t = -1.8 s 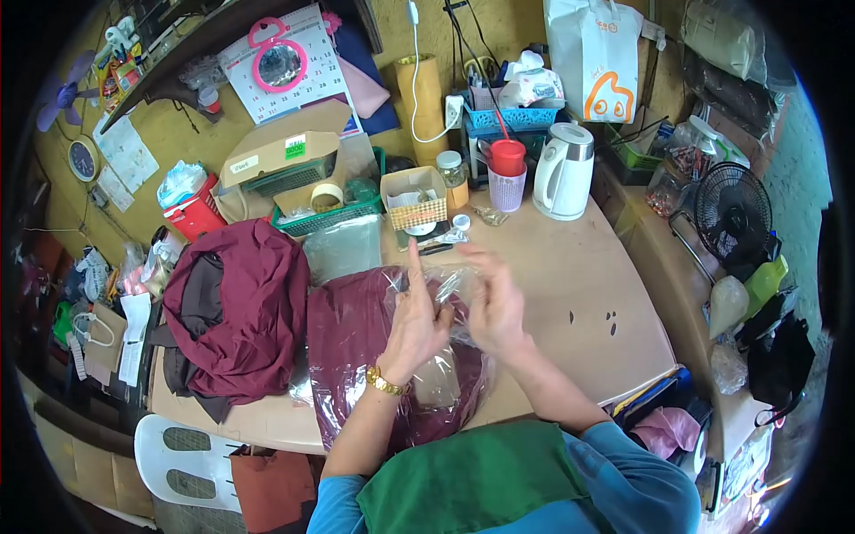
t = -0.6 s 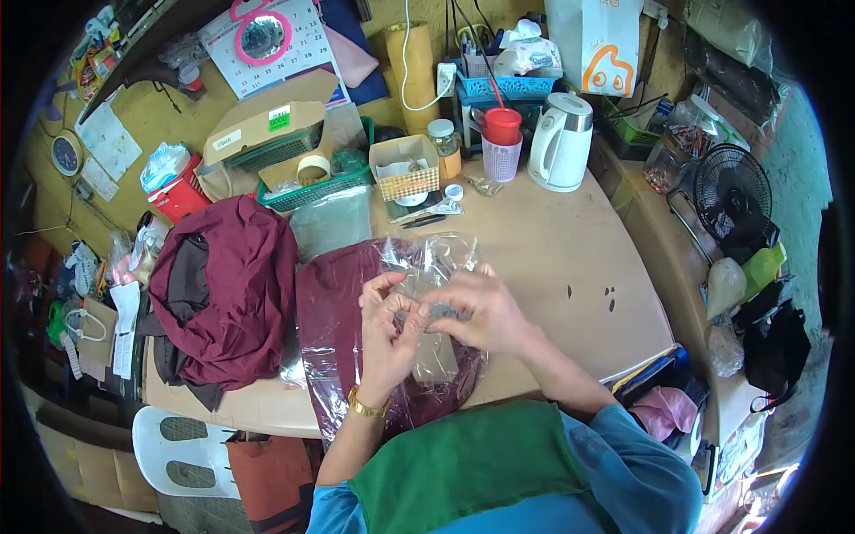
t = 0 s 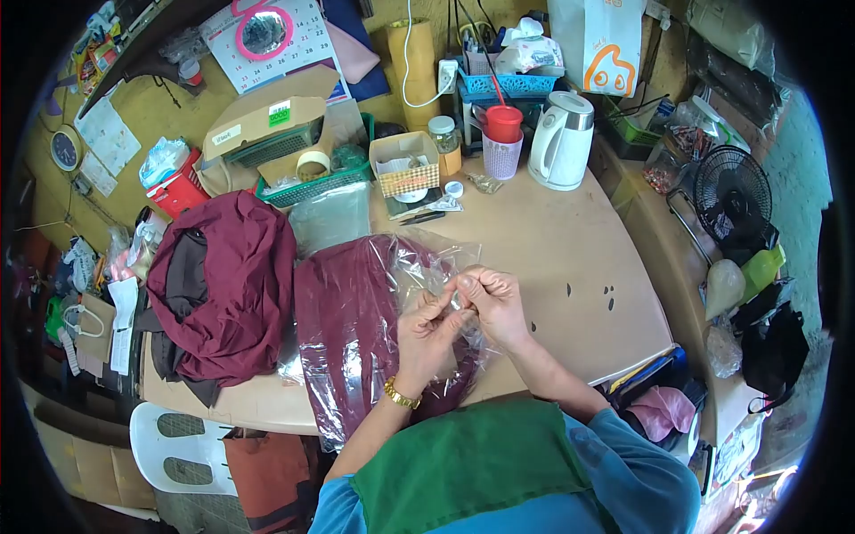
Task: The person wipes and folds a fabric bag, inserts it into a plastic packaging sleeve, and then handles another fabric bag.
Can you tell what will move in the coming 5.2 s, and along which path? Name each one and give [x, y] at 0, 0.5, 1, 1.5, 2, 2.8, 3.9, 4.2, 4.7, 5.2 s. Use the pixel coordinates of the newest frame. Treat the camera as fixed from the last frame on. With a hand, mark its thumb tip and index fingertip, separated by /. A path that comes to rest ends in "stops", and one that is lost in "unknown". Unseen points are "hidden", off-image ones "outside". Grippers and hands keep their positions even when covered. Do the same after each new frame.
maroon fabric bag in clear plastic sleeve: [381, 334] [379, 331] [379, 334] [379, 336] [380, 335] [399, 325] [389, 329] [386, 333] [426, 273] [445, 309]
left hand: [459, 312]/[456, 292] [439, 301]/[438, 297] [448, 312]/[446, 304] [459, 314]/[455, 297] [460, 301]/[453, 301] [382, 320]/[371, 300] [395, 339]/[368, 312] [479, 332]/[438, 272] [273, 289]/[271, 255] [277, 382]/[272, 371]
right hand: [461, 279]/[448, 284] [460, 305]/[462, 302] [460, 301]/[458, 297] [473, 306]/[472, 310] [462, 303]/[466, 313] [539, 261]/[542, 270] [570, 183]/[571, 185] [522, 254]/[492, 244] [532, 265]/[525, 225] [472, 327]/[472, 288]

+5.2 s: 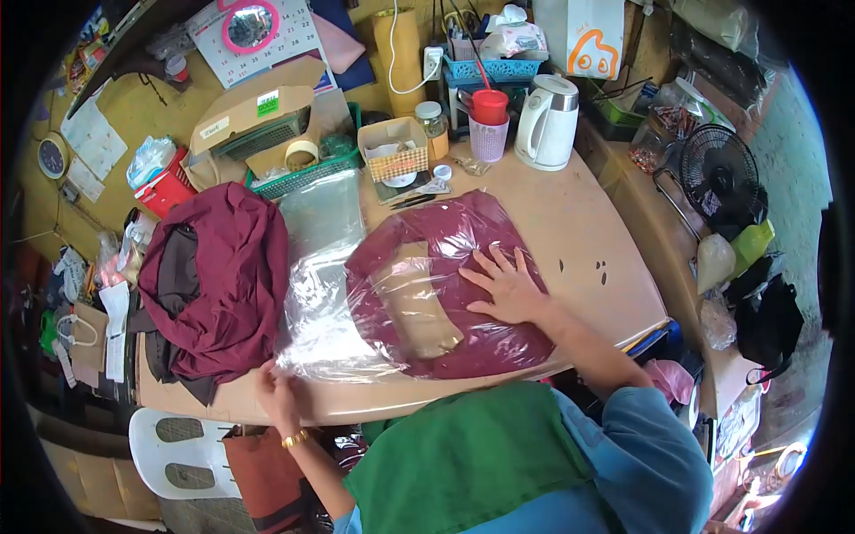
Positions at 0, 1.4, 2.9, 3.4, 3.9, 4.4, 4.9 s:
maroon fabric bag in clear plastic sleeve: [441, 287] [421, 300] [314, 404] [318, 490] [328, 463] stops
maroon fabric bag with dark lining: [224, 276] [224, 276] [224, 276] [224, 276] [224, 276] [224, 276] [381, 317]
small black thread snips: [414, 202] [414, 202] [414, 202] [414, 202] [414, 202] [414, 202] [442, 180]
left hand: [274, 374]/[268, 363] [310, 336]/[253, 318] [263, 500]/[262, 494] outside [250, 461]/[240, 460] [194, 286]/[187, 282] [419, 372]/[408, 334]
right hand: [468, 304]/[466, 266] [456, 268]/[464, 227] [344, 359]/[327, 351] [306, 454]/[294, 456] [311, 462]/[295, 458] [427, 219]/[422, 211] [440, 189]/[439, 189]

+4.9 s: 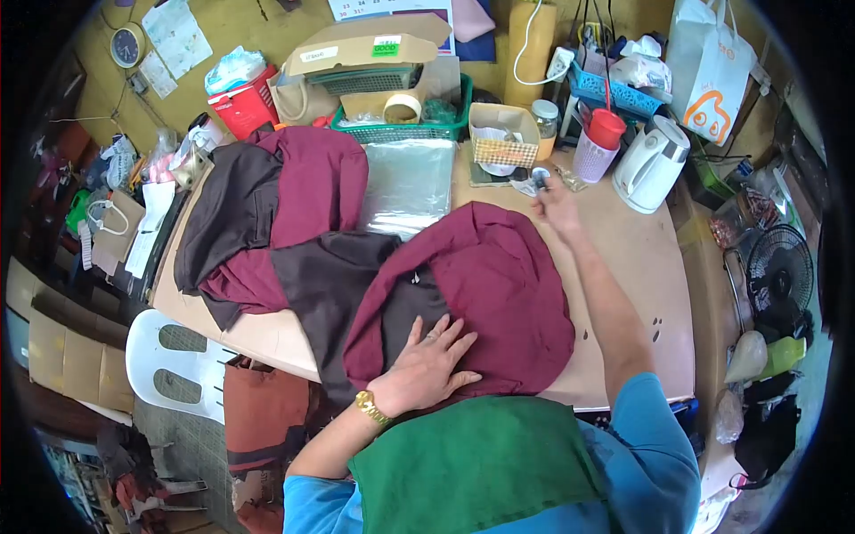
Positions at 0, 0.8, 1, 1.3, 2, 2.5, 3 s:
maroon fabric bag with dark lining: [441, 300] [507, 300] [516, 305] [545, 310] [543, 308] [557, 310] [561, 311]
small black thread snips: [541, 184] [512, 280] [599, 271] [465, 254] [450, 243] [496, 249] [496, 279]
left hand: [470, 372]/[473, 332] [517, 353]/[514, 314] [487, 381]/[497, 340] [506, 386]/[524, 351] [418, 273]/[406, 265] [406, 265]/[405, 254] [440, 270]/[450, 265]
right hand: [537, 192]/[535, 192] [508, 293]/[509, 258] [589, 277]/[592, 258] [469, 258]/[470, 240] [434, 253]/[435, 242] [462, 262]/[467, 263] [466, 283]/[481, 278]

